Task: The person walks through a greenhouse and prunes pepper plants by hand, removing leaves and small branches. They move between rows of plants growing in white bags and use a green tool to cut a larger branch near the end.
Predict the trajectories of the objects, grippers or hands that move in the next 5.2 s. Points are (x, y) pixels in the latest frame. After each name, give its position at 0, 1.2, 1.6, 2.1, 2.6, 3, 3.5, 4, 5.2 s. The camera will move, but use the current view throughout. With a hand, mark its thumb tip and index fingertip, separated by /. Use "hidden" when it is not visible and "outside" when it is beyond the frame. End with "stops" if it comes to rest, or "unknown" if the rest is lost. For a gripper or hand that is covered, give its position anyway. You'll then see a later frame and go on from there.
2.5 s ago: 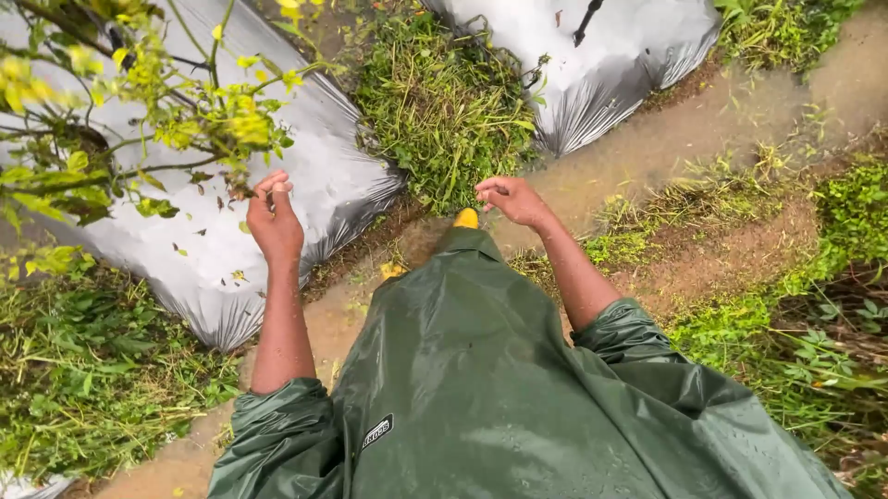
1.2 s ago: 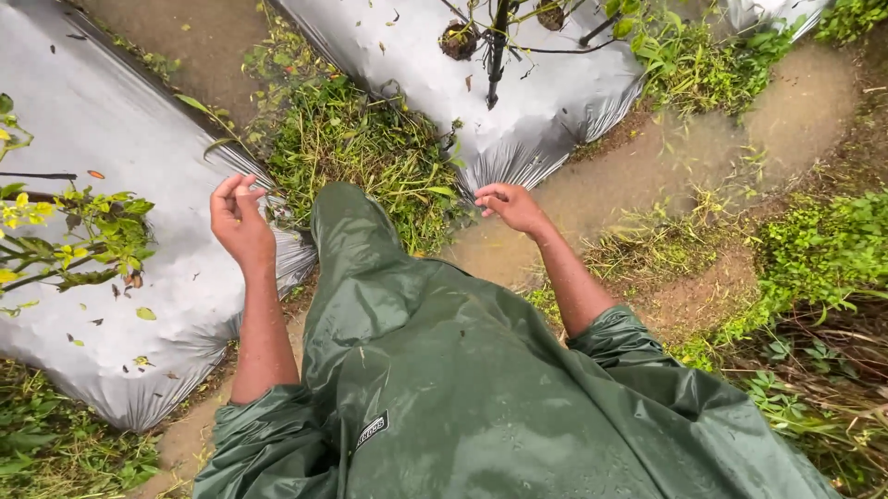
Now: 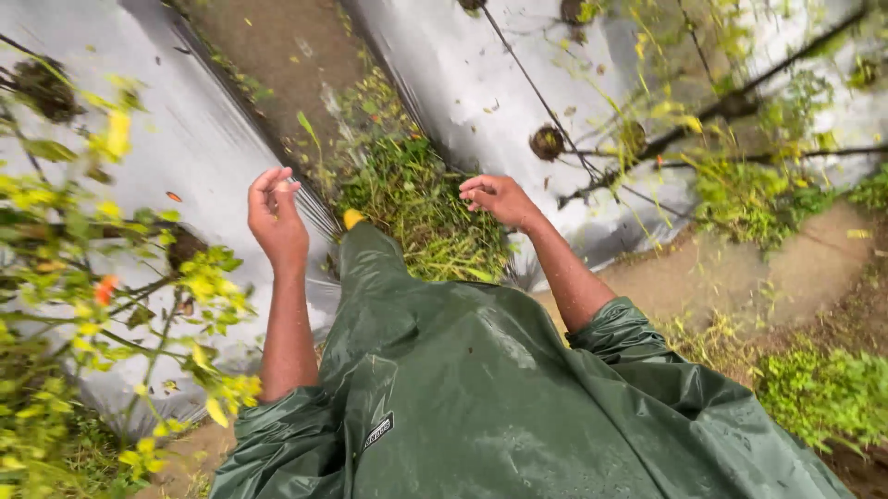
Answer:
left hand: (281, 186)/(277, 172) (188, 175)/(106, 170) (184, 131)/(152, 152) (138, 118)/(121, 129) (118, 85)/(104, 96) (125, 27)/(113, 40) (129, 6)/(118, 20) (138, 73)/(130, 89) (70, 105)/(65, 127)
right hand: (471, 194)/(461, 188) (132, 15)/(112, 19) outside outside outside outside outside outside outside

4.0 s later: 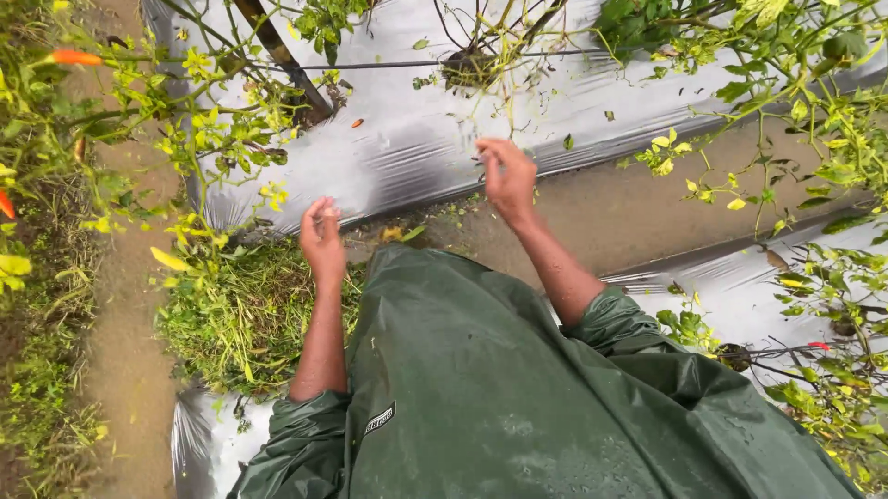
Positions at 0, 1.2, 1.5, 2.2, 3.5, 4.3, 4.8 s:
small curled green leaf: hidden (275, 156) (275, 156) (249, 180) (232, 171) (234, 180) (245, 187)
left hand: (329, 215)/(322, 202) (256, 188)/(252, 169) (239, 170)/(249, 150) (271, 166)/(270, 157) (252, 157)/(255, 155) (262, 172)/(263, 164) (263, 177)/(266, 169)
right hand: (486, 149)/(475, 144) (428, 92)/(404, 76) (300, 146)/(271, 126) (303, 135)/(284, 135) (259, 171)/(240, 153) (246, 165)/(241, 160) (273, 156)/(259, 158)

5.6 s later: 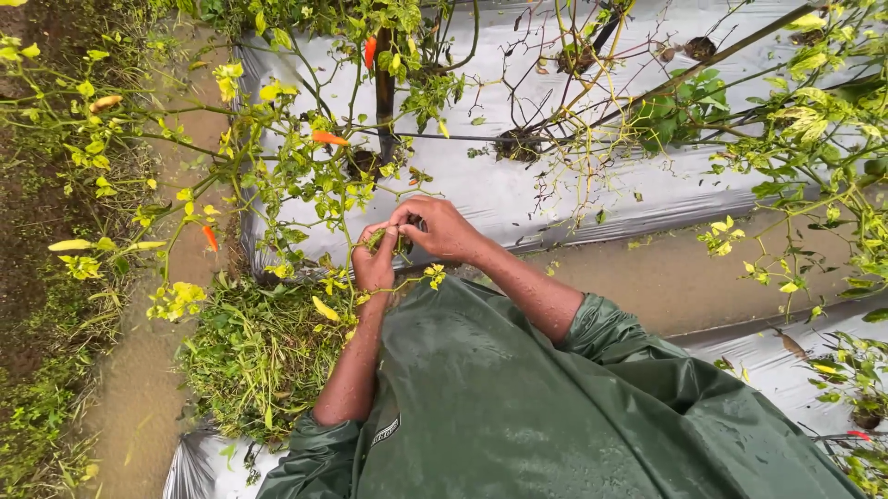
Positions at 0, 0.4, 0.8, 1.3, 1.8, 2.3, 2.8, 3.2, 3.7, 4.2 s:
small curled green leaf: (375, 238) (381, 239) (383, 234) (380, 234) (378, 251) (375, 257) (391, 241) (391, 217) (416, 211) hidden
left hand: (391, 229)/(390, 224) (396, 226)/(394, 219) (399, 222)/(397, 216) (398, 220)/(395, 215) (395, 240)/(393, 231) (395, 248)/(393, 238) (408, 231)/(408, 222) (405, 201)/(406, 192) (433, 202)/(452, 196) (499, 215)/(518, 205)
right hand: (398, 230)/(393, 224) (405, 217)/(401, 216) (409, 211)/(404, 209) (416, 201)/(412, 198) (363, 164)/(344, 149) (317, 139)/(312, 136) (358, 151)/(363, 151) (449, 135)/(438, 135) (532, 198)/(525, 178) (603, 243)/(612, 213)

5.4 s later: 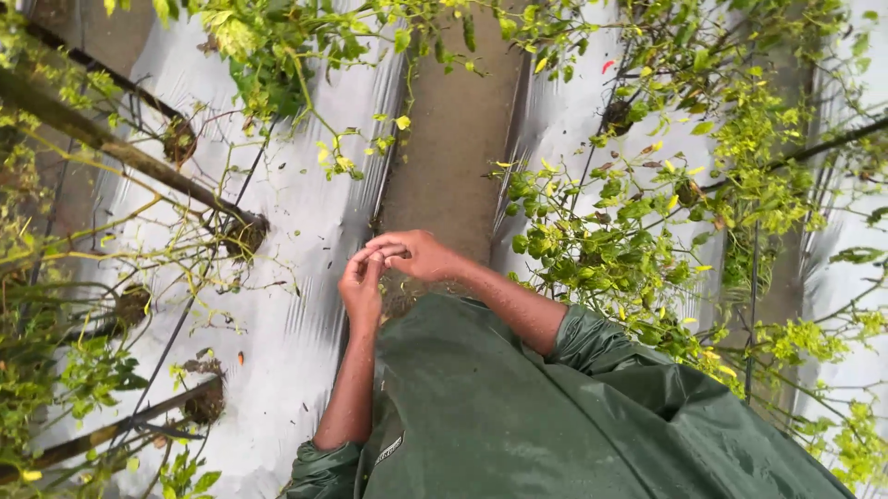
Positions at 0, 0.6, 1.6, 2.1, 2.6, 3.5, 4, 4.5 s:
left hand: (374, 254)/(372, 248) (386, 257)/(390, 248) (424, 193)/(424, 180) (452, 67)/(455, 50) outside outside outside outside
right hand: (389, 260)/(364, 244) (410, 260)/(389, 244) (488, 166)/(484, 140) (495, 52)/(495, 33) outside outside outside outside

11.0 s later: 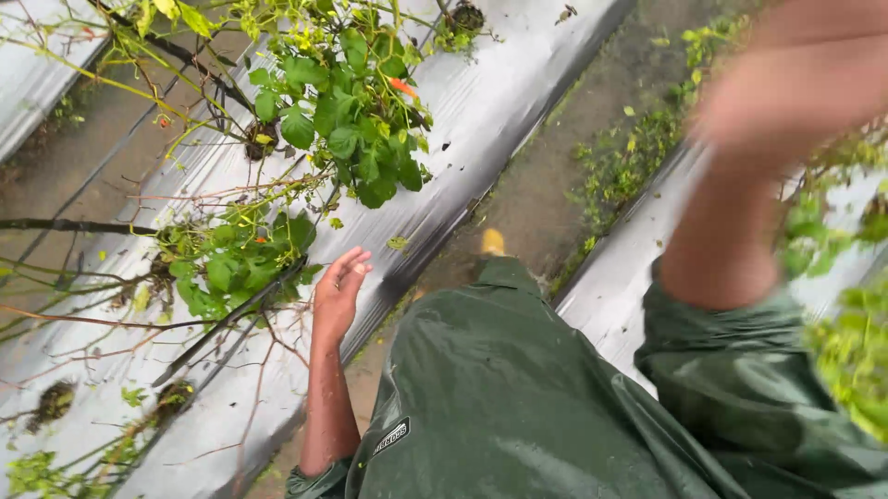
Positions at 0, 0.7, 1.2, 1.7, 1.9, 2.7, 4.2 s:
dark shriveled chili pepper: hidden (457, 124) (443, 143) (458, 119) (441, 107) (449, 121) hidden
left hand: (363, 266)/(361, 250) (399, 133)/(393, 123) (395, 146)/(398, 135) (417, 162)/(411, 147) (415, 166)/(406, 151) (407, 166)/(400, 151) (404, 153)/(401, 145)
right hand: outside/(607, 16) (427, 148)/(422, 149) (441, 152)/(431, 145) (457, 114)/(447, 116) (432, 98)/(430, 100) (443, 100)/(434, 99) outside

